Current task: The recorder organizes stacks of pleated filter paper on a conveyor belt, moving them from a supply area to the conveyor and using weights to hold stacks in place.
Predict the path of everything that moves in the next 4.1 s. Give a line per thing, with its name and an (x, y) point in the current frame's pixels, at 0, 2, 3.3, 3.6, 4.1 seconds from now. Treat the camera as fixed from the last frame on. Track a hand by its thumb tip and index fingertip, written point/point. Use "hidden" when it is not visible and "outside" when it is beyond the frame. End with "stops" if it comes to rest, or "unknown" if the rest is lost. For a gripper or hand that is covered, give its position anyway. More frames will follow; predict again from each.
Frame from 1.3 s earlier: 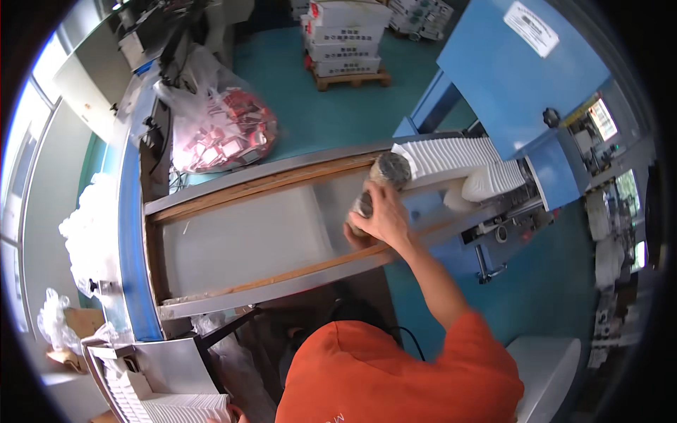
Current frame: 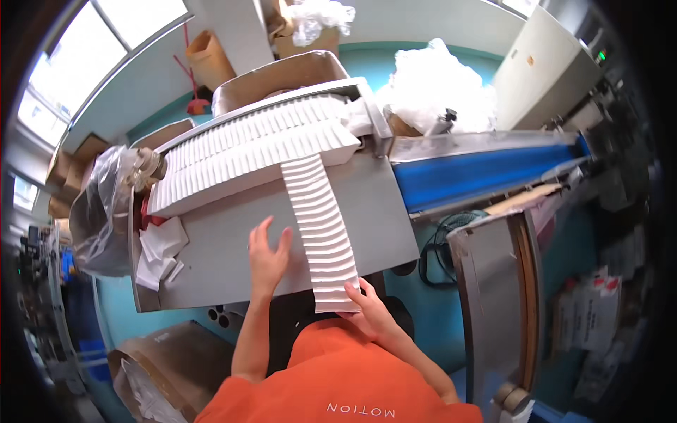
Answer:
row of white pleated filter papers: (323, 235) (321, 220) (321, 219) (327, 219) (331, 216)
left hand: (290, 234)/(273, 222) (275, 231)/(234, 228) (288, 219)/(247, 213) (296, 220)/(254, 211) (305, 221)/(262, 207)
right hand: (348, 284)/(351, 279) (386, 195)/(384, 202) (380, 205)/(374, 209) (377, 199)/(377, 201) (382, 197)/(380, 202)

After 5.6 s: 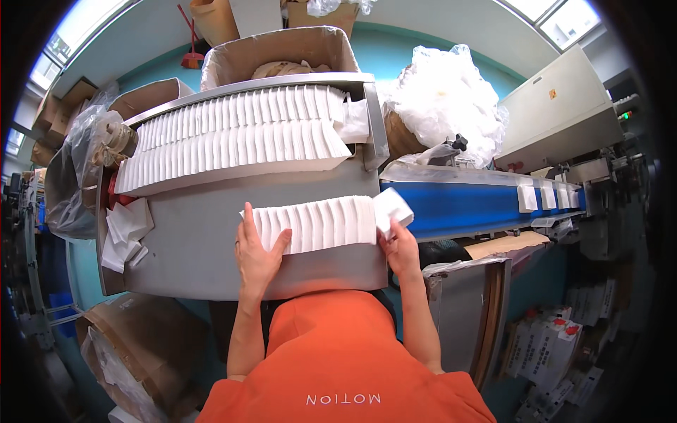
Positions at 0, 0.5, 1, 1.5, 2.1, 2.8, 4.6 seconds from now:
row of white pleated filter papers: (313, 224) (306, 226) (309, 226) (314, 226) (314, 228) (327, 227) (328, 228)
small folded white paper pack: (392, 209) (535, 197) (535, 197) (535, 197) (535, 197) hidden hidden
right hand: (392, 219)/(382, 216) (367, 232)/(364, 226) (363, 227)/(356, 225) (358, 223)/(352, 222) (357, 227)/(347, 226) (368, 220)/(364, 219) (365, 220)/(359, 221)

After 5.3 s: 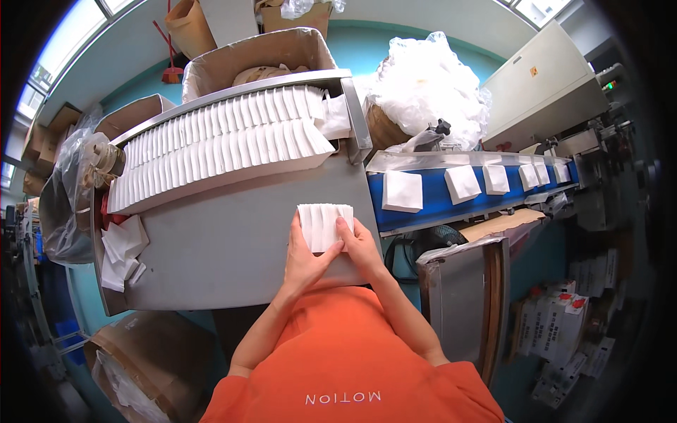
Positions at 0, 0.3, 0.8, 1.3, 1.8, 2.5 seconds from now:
row of white pleated filter papers: (324, 225) (314, 224) (321, 225) (328, 225) (340, 228) (382, 193)
small folded white paper pack: hidden (352, 226) (483, 182) (483, 182) (483, 182) hidden
left hand: (336, 242)/(303, 211) (330, 241)/(295, 210) (335, 242)/(300, 214) (342, 243)/(311, 214) (337, 241)/(325, 219) (349, 261)/(336, 231)
right hand: (339, 220)/(334, 221) (356, 233)/(351, 229) (344, 229)/(338, 229) (339, 220)/(335, 219) (342, 229)/(343, 225) (390, 215)/(381, 216)

